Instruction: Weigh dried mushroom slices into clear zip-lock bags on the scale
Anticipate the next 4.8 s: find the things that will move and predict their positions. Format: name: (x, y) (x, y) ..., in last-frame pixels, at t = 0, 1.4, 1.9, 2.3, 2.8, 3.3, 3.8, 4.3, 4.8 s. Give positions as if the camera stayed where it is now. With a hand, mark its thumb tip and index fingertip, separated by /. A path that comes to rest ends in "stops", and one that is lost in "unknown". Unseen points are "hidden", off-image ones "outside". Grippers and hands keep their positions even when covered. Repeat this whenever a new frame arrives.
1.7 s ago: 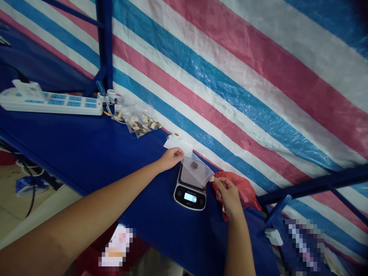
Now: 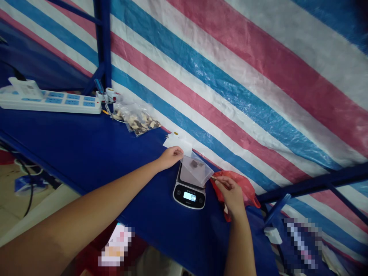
red plastic bag: (239, 189) (235, 189) (235, 189) (235, 189) (233, 189) stops
dried mushroom slice: (213, 178) (198, 164) stops
dried mushroom slice: hidden hidden (234, 195) (211, 182) (194, 167) stops
left hand: (183, 156)/(183, 155) (183, 153)/(182, 153) (183, 154)/(182, 153) (183, 155)/(183, 155) (182, 153)/(182, 154) (182, 153)/(181, 153) (180, 151)/(180, 151) (178, 149)/(178, 149) (178, 148)/(177, 148)
right hand: (215, 180)/(217, 179) (223, 207)/(223, 203) (233, 188)/(237, 189) (214, 179)/(217, 180) (237, 180)/(234, 181) (225, 187)/(231, 182) (218, 185)/(219, 182) (218, 186)/(217, 181) (223, 183)/(222, 184)

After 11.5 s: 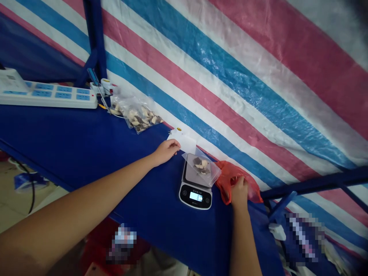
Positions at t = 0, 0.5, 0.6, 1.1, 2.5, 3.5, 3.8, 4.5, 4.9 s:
clear zip-lock bag: (202, 167) (202, 167) (202, 167) (202, 167) (213, 161) (208, 166) (205, 166) (201, 166) (201, 166)
red plastic bag: (237, 182) (237, 190) (237, 190) (239, 189) (248, 192) stops
bunch of dried mushroom slices: hidden (231, 178) (232, 179) hidden (224, 190) (223, 187) (221, 183) (221, 183) (224, 180)
pale dried mushroom slice: hidden hidden hidden hidden hidden (223, 196) (221, 190) (217, 190) (217, 190)
left hand: (179, 149)/(180, 149) (179, 149)/(180, 149) (179, 149)/(180, 149) (178, 149)/(180, 149) (208, 148)/(206, 149) (201, 148)/(199, 149) (191, 152)/(190, 153) (188, 150)/(186, 150) (188, 150)/(186, 151)
right hand: (229, 179)/(236, 175) (229, 181)/(235, 180) (231, 182)/(236, 182) (237, 183)/(237, 183) (222, 182)/(219, 175) (218, 186)/(213, 181) (221, 181)/(219, 176) (225, 177)/(228, 176) (232, 175)/(234, 174)

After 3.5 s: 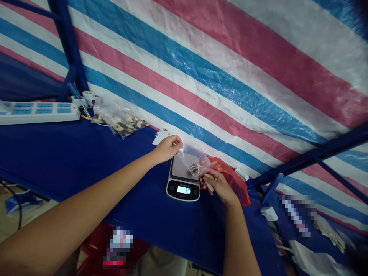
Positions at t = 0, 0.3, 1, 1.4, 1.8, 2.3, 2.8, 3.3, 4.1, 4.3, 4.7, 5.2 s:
bunch of dried mushroom slices: (209, 178) (207, 174) (211, 176) (212, 172) (208, 168) (197, 164) (195, 162) stops
pale dried mushroom slice: (209, 186) (207, 181) (203, 181) (203, 181) (203, 181) (203, 181) (203, 181) (203, 181) (203, 181) (203, 181) (203, 182) (206, 179)
left hand: (183, 144)/(181, 145) (176, 149)/(175, 150) (173, 148)/(172, 149) (173, 148)/(172, 150) (173, 148)/(172, 149) (175, 151)/(175, 151) (162, 136)/(162, 138) (162, 138)/(162, 139) (163, 140)/(163, 141) stops
right hand: (203, 177)/(199, 173) (205, 171)/(204, 168) (213, 169)/(216, 168) (217, 166)/(221, 164) (214, 165)/(218, 165) (205, 162)/(206, 164) (221, 166)/(219, 167) (219, 166)/(217, 167) (218, 164)/(215, 172) (218, 165)/(216, 171) (203, 178)/(205, 178) (206, 177)/(206, 179)

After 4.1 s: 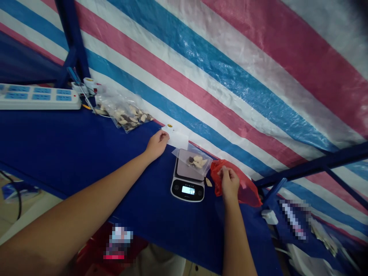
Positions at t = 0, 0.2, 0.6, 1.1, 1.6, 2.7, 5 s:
clear zip-lock bag: (193, 159) (193, 159) (193, 159) (193, 159) (193, 159) (207, 150) (196, 165)
bunch of dried mushroom slices: (200, 162) (200, 162) (200, 162) (200, 162) (200, 162) (198, 156) (191, 160)
right hand: (224, 166)/(220, 173) (224, 166)/(221, 173) (207, 178)/(209, 178) (210, 178)/(210, 180) (211, 174)/(211, 174) (215, 140)/(221, 140) (225, 184)/(222, 192)

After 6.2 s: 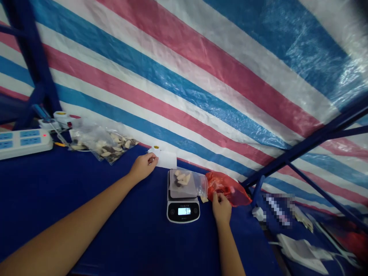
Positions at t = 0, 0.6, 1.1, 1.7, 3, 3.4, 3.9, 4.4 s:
pale dried mushroom slice: (204, 199) (204, 199) (204, 199) (207, 198) (198, 185) stops
left hand: (158, 159)/(155, 164) (160, 161)/(156, 166) (159, 162)/(155, 167) (160, 161)/(154, 166) (165, 165)/(160, 170) stops
right hand: (215, 191)/(214, 201) (204, 175)/(208, 172) unknown

